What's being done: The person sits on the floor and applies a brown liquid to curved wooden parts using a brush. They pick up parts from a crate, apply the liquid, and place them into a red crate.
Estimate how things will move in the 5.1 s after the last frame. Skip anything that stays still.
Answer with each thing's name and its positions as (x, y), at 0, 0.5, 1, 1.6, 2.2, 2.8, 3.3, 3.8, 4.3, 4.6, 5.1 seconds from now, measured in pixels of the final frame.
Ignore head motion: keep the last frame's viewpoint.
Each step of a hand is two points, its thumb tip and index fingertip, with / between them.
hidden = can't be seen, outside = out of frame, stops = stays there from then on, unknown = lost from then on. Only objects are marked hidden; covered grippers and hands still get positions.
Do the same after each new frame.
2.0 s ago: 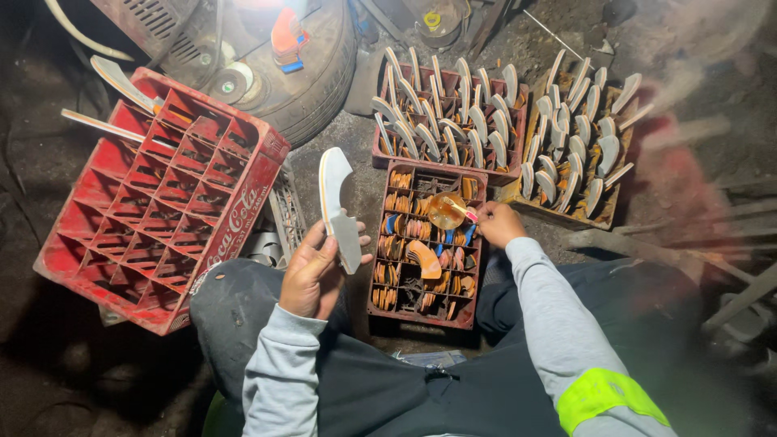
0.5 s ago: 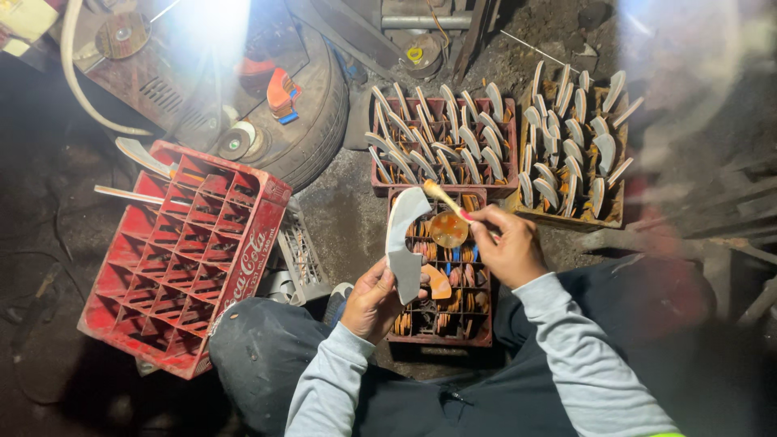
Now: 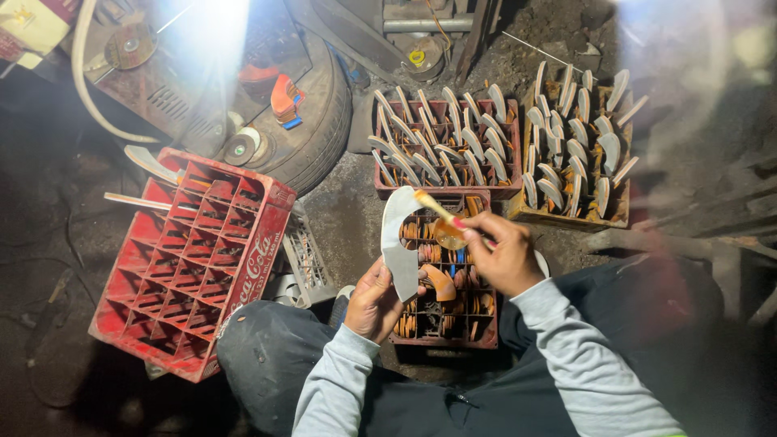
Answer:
curved grey-white wooden part: (393, 243) (399, 244) (395, 244) (376, 238) (381, 239) (400, 250) (400, 251) (397, 245) (395, 241) (399, 242) (396, 250)
small brush with pink band: (448, 217) (463, 209) (464, 218) (473, 220) (464, 238) (434, 243) (447, 229) (421, 233) (442, 217) (450, 208) (424, 247)
left hand: (383, 268)/(406, 249) (387, 271)/(414, 255) (382, 266)/(408, 252) (370, 261)/(388, 242) (373, 264)/(386, 240) (385, 259)/(409, 252) stops
right hand: (468, 232)/(462, 225) (478, 219)/(471, 213) (485, 227)/(479, 222) (486, 228)/(483, 222) (477, 244)/(473, 238) (463, 248)/(457, 240) (463, 240)/(456, 233) (446, 247)/(440, 239) (460, 231)/(455, 227) (469, 224)/(464, 220) (451, 255)/(444, 246)

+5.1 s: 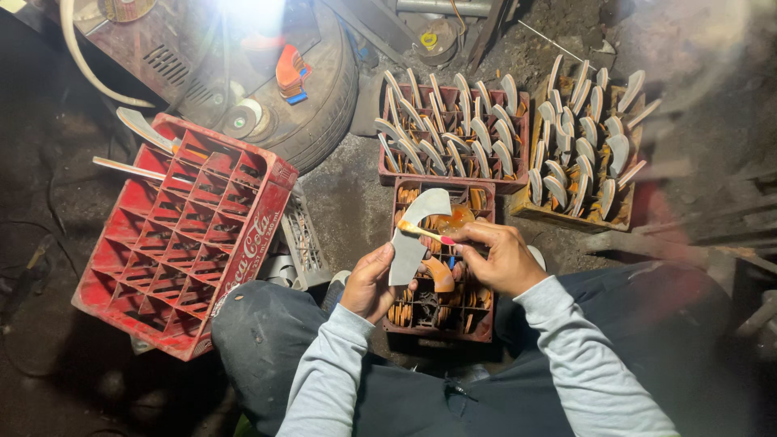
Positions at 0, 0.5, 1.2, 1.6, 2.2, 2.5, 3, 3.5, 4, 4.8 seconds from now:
curved grey-white wooden part: (407, 238) (405, 235) (407, 234) (410, 234) (411, 236) (401, 231) (387, 232) (396, 232) (398, 230) (422, 245)
small brush with pink band: (436, 237) (454, 232) (464, 216) (475, 199) (444, 218) (482, 201) (474, 228) (470, 232) (480, 204) (466, 235)
left hand: (388, 245)/(415, 241) (389, 248)/(415, 242) (390, 249)/(416, 242) (394, 254)/(418, 244) (397, 256)/(419, 241) (389, 254)/(413, 237) (388, 258)/(398, 234) (404, 265)/(391, 244) (384, 256)/(393, 246) (390, 256)/(402, 259)
right hand: (463, 247)/(456, 237) (474, 239)/(469, 230) (479, 231)/(473, 223) (486, 214)/(484, 209) (467, 228)/(465, 222) (496, 215)/(492, 211) (490, 235)/(484, 229) (485, 240)/(482, 234) (500, 219)/(494, 220) (486, 243)/(480, 233)

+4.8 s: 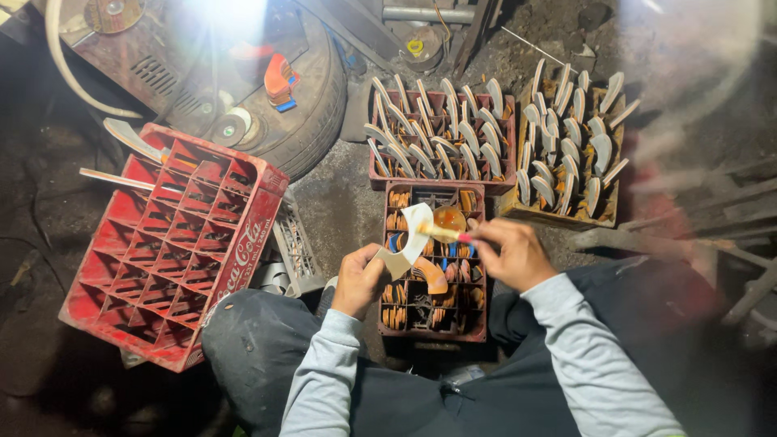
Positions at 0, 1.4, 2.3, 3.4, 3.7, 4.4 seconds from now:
curved grey-white wooden part: (413, 246) (422, 263) (411, 247) (404, 244) (407, 246) (401, 244)
small brush with pink band: (455, 235) (453, 242) (459, 230) (446, 247) (438, 258) (432, 249)
right hand: (476, 242)/(469, 233) (480, 240)/(473, 231) (477, 240)/(472, 230) (465, 258)/(460, 250) (466, 261)/(461, 252) (456, 259)/(455, 249)

